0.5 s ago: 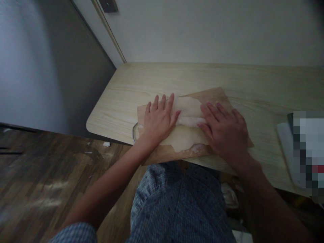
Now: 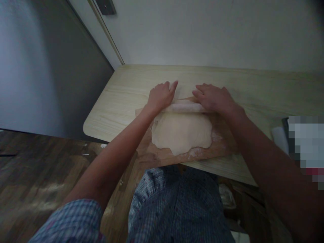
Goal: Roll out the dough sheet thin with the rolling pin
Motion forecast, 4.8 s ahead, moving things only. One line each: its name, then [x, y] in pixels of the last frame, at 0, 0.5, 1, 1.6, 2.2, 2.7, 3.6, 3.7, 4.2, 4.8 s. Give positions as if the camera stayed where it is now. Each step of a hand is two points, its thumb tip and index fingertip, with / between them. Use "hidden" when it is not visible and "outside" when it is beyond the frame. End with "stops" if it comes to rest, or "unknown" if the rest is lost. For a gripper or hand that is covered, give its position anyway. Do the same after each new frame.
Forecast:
wooden rolling pin: [186, 108] [187, 113] [187, 136] [184, 115] [184, 116] [189, 134] [187, 108] [187, 108] [186, 122] [188, 117]
left hand: [178, 85]/[173, 87] [176, 91]/[169, 99] [173, 134]/[166, 116] [177, 94]/[168, 89] [175, 96]/[168, 104] [174, 132]/[166, 117] [176, 86]/[171, 94] [174, 88]/[170, 94] [175, 115]/[173, 106] [181, 100]/[179, 97]
right hand: [195, 93]/[194, 93] [197, 100]/[197, 95] [197, 146]/[195, 128] [193, 111]/[193, 100] [194, 109]/[192, 106] [194, 143]/[192, 126] [194, 88]/[196, 89] [195, 89]/[196, 90] [197, 120]/[195, 111] [190, 103]/[188, 96]

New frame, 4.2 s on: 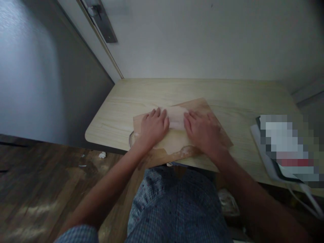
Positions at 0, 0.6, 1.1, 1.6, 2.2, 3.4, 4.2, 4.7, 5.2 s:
wooden rolling pin: [178, 125] [180, 121] [180, 114] [180, 121] [182, 129] [180, 127] [182, 122] [181, 116] [181, 126]
left hand: [168, 119]/[166, 112] [173, 106]/[171, 104] [174, 98]/[171, 104] [176, 110]/[174, 112] [179, 124]/[177, 115] [178, 122]/[177, 118] [179, 110]/[178, 109] [176, 98]/[175, 102] [179, 120]/[178, 117]
right hand: [186, 122]/[185, 115] [180, 108]/[178, 103] [180, 99]/[179, 100] [179, 111]/[178, 110] [182, 125]/[179, 115] [181, 123]/[179, 117] [181, 110]/[178, 107] [181, 98]/[180, 97] [181, 121]/[178, 115]

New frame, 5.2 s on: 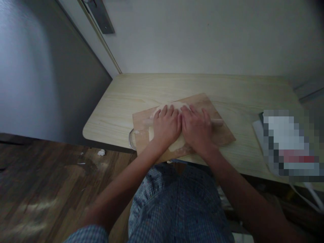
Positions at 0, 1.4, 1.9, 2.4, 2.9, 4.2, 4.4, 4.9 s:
wooden rolling pin: [182, 122] [182, 110] [182, 121] [183, 119] [182, 109] [183, 114] [183, 108] [182, 106]
left hand: [180, 116]/[179, 113] [178, 92]/[175, 99] [179, 120]/[179, 113] [180, 118]/[182, 109] [179, 95]/[176, 101] [181, 106]/[181, 103] [182, 92]/[179, 97] [182, 88]/[177, 95]
right hand: [182, 116]/[179, 111] [184, 94]/[183, 100] [182, 121]/[180, 114] [184, 118]/[180, 112] [183, 95]/[183, 97] [184, 107]/[181, 102] [184, 94]/[181, 95] [183, 90]/[183, 92]

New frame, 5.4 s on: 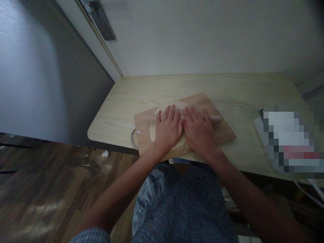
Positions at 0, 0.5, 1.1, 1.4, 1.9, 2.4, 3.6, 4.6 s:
wooden rolling pin: [183, 119] [183, 122] [182, 105] [182, 106] [183, 125] [183, 111] [182, 126] [183, 105]
left hand: [182, 122]/[180, 113] [181, 126]/[181, 113] [180, 88]/[177, 94] [179, 90]/[175, 96] [182, 134]/[179, 120] [181, 98]/[179, 98] [182, 136]/[179, 122] [179, 90]/[177, 93]
right hand: [183, 122]/[182, 112] [184, 127]/[180, 114] [182, 91]/[181, 95] [183, 92]/[182, 96] [187, 137]/[181, 123] [184, 100]/[182, 98] [186, 137]/[182, 124] [186, 90]/[185, 96]

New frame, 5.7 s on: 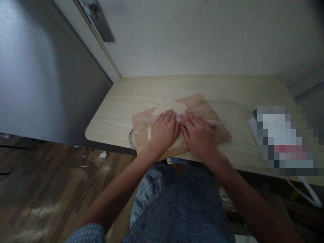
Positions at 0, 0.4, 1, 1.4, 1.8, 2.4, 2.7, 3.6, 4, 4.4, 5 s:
wooden rolling pin: [180, 122] [180, 110] [180, 107] [180, 118] [179, 125] [180, 109] [180, 107] [178, 125] [177, 126] [177, 121] [177, 125]
left hand: [179, 122]/[176, 114] [179, 98]/[178, 99] [178, 93]/[176, 97] [179, 114]/[175, 112] [179, 130]/[175, 121] [179, 96]/[177, 96] [179, 94]/[176, 97] [169, 132]/[172, 121] [170, 137]/[176, 124] [169, 127]/[182, 117] [169, 124]/[173, 114]
right hand: [182, 126]/[180, 116] [182, 99]/[181, 99] [183, 94]/[182, 95] [182, 116]/[182, 111] [185, 133]/[181, 123] [183, 97]/[182, 98] [183, 94]/[183, 96] [190, 133]/[184, 122] [187, 137]/[179, 124] [186, 127]/[175, 114] [186, 131]/[179, 119]

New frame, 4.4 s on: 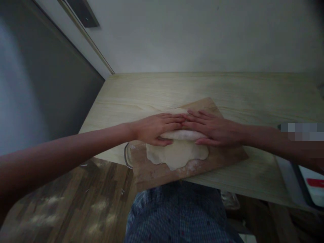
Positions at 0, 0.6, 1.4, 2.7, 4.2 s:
wooden rolling pin: [182, 135] [181, 140] [180, 140] [181, 145] [180, 131]
left hand: [172, 144]/[188, 131] [173, 141]/[177, 125] [158, 125]/[158, 115] [166, 137]/[164, 122] [166, 117]/[164, 113]
right hand: [193, 143]/[179, 126] [193, 149]/[184, 131] [205, 128]/[201, 113] [203, 134]/[201, 116] [195, 119]/[197, 103]

